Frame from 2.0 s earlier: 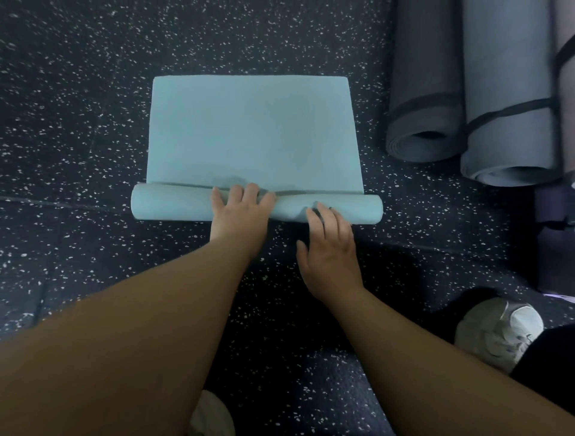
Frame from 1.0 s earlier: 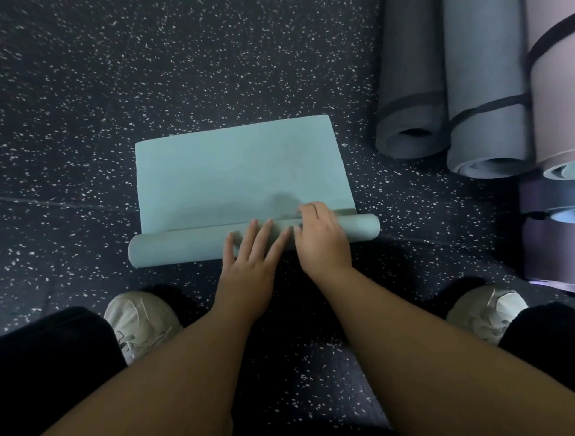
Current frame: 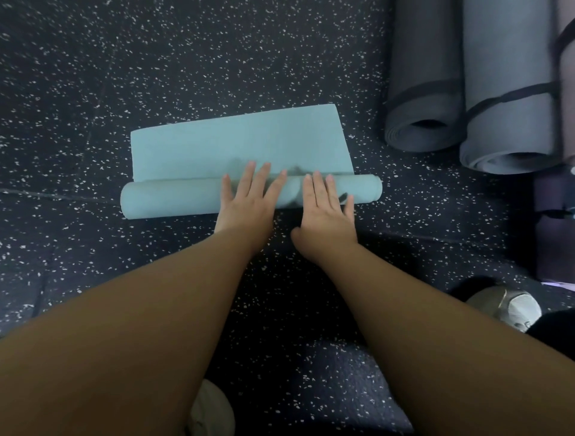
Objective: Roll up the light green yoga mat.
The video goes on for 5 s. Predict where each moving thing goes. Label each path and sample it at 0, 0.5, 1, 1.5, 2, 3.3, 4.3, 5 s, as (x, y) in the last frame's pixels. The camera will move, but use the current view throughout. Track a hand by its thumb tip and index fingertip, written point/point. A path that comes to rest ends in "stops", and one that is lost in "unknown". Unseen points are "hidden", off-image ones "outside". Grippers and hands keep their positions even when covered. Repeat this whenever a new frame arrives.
light green yoga mat: (247, 171) (252, 179) (257, 201) (260, 190) (262, 181) (253, 188) (243, 224) (287, 194)
left hand: (263, 210)/(278, 163) (264, 211)/(287, 183) (270, 239)/(289, 199) (269, 232)/(290, 186) (279, 211)/(300, 164) (271, 205)/(292, 162) (288, 238)/(297, 187) (279, 213)/(276, 156)
right hand: (301, 225)/(310, 172) (296, 249)/(303, 205) (294, 291)/(305, 235) (309, 232)/(309, 184) (311, 242)/(319, 194) (319, 209)/(315, 161) (314, 252)/(313, 209) (345, 188)/(426, 85)

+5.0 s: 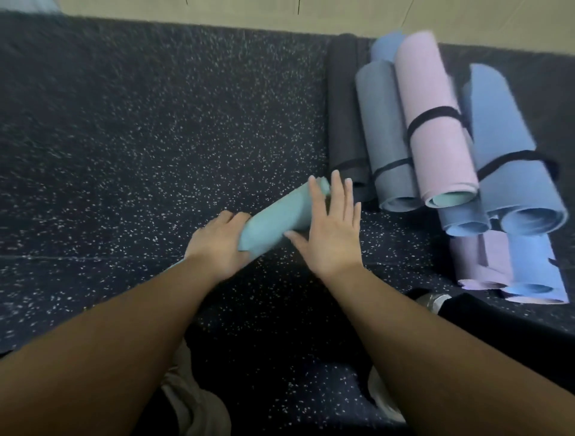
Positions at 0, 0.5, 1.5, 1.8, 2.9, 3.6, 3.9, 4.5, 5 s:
light green yoga mat: (256, 234) (309, 330) outside outside outside hidden outside hidden outside
left hand: (253, 247)/(250, 214) (303, 326)/(307, 231) (373, 411)/(469, 343) (365, 421)/(436, 340) unknown
right hand: (287, 227)/(316, 173) (338, 291)/(373, 188) (403, 400)/(443, 299) (393, 409)/(408, 301) outside outside outside unknown

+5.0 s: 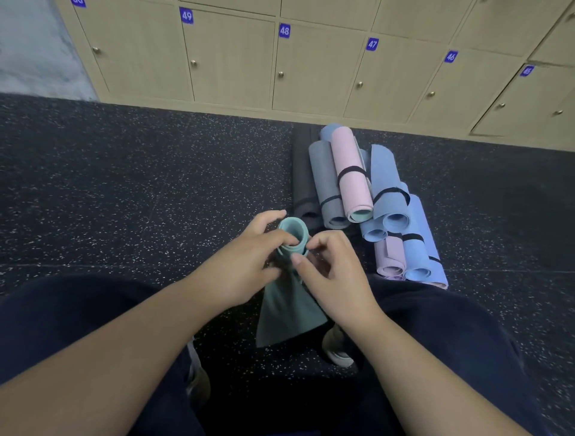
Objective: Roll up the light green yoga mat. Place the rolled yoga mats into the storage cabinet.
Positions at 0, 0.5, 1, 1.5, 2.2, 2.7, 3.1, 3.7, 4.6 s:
light green yoga mat: (287, 286) (280, 272) (291, 302) (291, 337) (276, 267) (275, 209) (321, 210) (308, 203) outside
blue yoga mat with loose black strap: (388, 188) (388, 188) (388, 188) (388, 188) (388, 188) (388, 188) (388, 188) (386, 179) outside
left hand: (278, 266)/(297, 243) (271, 247)/(265, 238) (285, 286)/(304, 257) (283, 301)/(297, 280) (283, 296)/(286, 224) (291, 216)/(265, 188) (335, 198)/(322, 180) (314, 204)/(310, 188) outside
right hand: (291, 258)/(305, 249) (295, 271)/(297, 271) (306, 287)/(308, 288) (301, 299)/(307, 294) (316, 256)/(320, 233) (347, 226)/(375, 191) (369, 202)/(393, 186) (379, 210)/(405, 206) outside

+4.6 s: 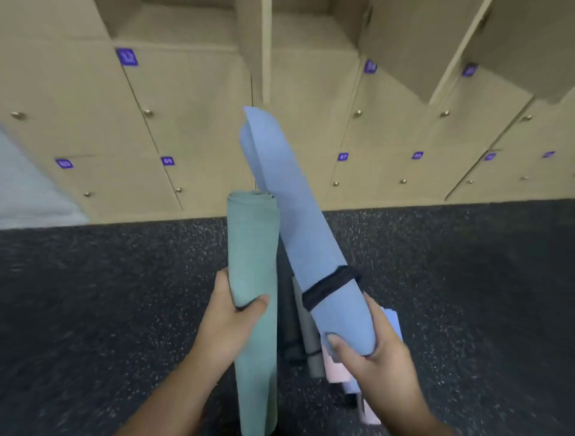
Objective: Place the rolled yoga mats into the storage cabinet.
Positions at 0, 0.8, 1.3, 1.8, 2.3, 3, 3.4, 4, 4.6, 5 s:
light green yoga mat: (254, 310) (110, 137) (141, 76) (134, 49) (157, 48) (161, 48) (151, 38) (139, 28) (140, 19) (141, 8)
blue yoga mat with loose black strap: (308, 234) outside outside outside outside (168, 1) (168, 3) (159, 8) stops
left hand: (265, 295)/(251, 271) (20, 18)/(5, 14) (130, 27)/outside (117, 6)/outside (143, 10)/outside (163, 9)/(149, 16) (141, 6)/(146, 4) (145, 21)/(134, 9) (140, 27)/(137, 10) (131, 5)/outside
right hand: (329, 335)/(358, 288) (94, 90)/(121, 44) (144, 36)/(153, 16) (144, 3)/outside (165, 7)/(174, 8) (163, 10)/(171, 13) (167, 12)/(177, 1) (158, 14)/(165, 4) (152, 15)/(168, 10) (153, 9)/(167, 10)

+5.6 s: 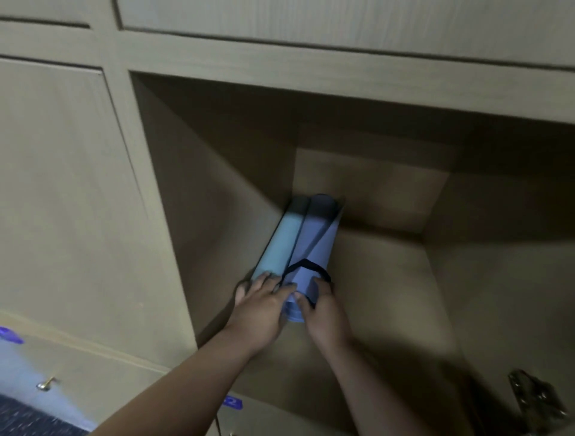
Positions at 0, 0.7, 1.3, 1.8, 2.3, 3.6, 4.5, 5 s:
left hand: (287, 304)/(297, 272) outside/(287, 416) outside unknown
right hand: (296, 290)/(315, 274) outside unknown

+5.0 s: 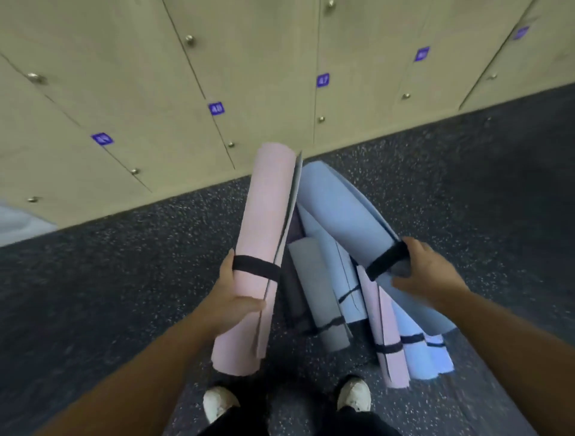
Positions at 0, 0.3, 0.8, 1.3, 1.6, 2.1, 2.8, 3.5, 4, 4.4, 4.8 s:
pink yoga mat with black strap: (259, 256) (124, 253) outside outside outside outside outside outside outside outside outside
gray-blue yoga mat with black strap: (368, 243) (305, 203) (14, 89) outside outside outside outside outside outside outside outside
left hand: (262, 300)/(233, 248) (161, 305)/(102, 244) outside outside outside outside outside outside outside outside outside
right hand: (391, 276)/(401, 238) (345, 240)/(348, 186) (103, 134)/(101, 65) outside outside outside outside outside outside outside outside

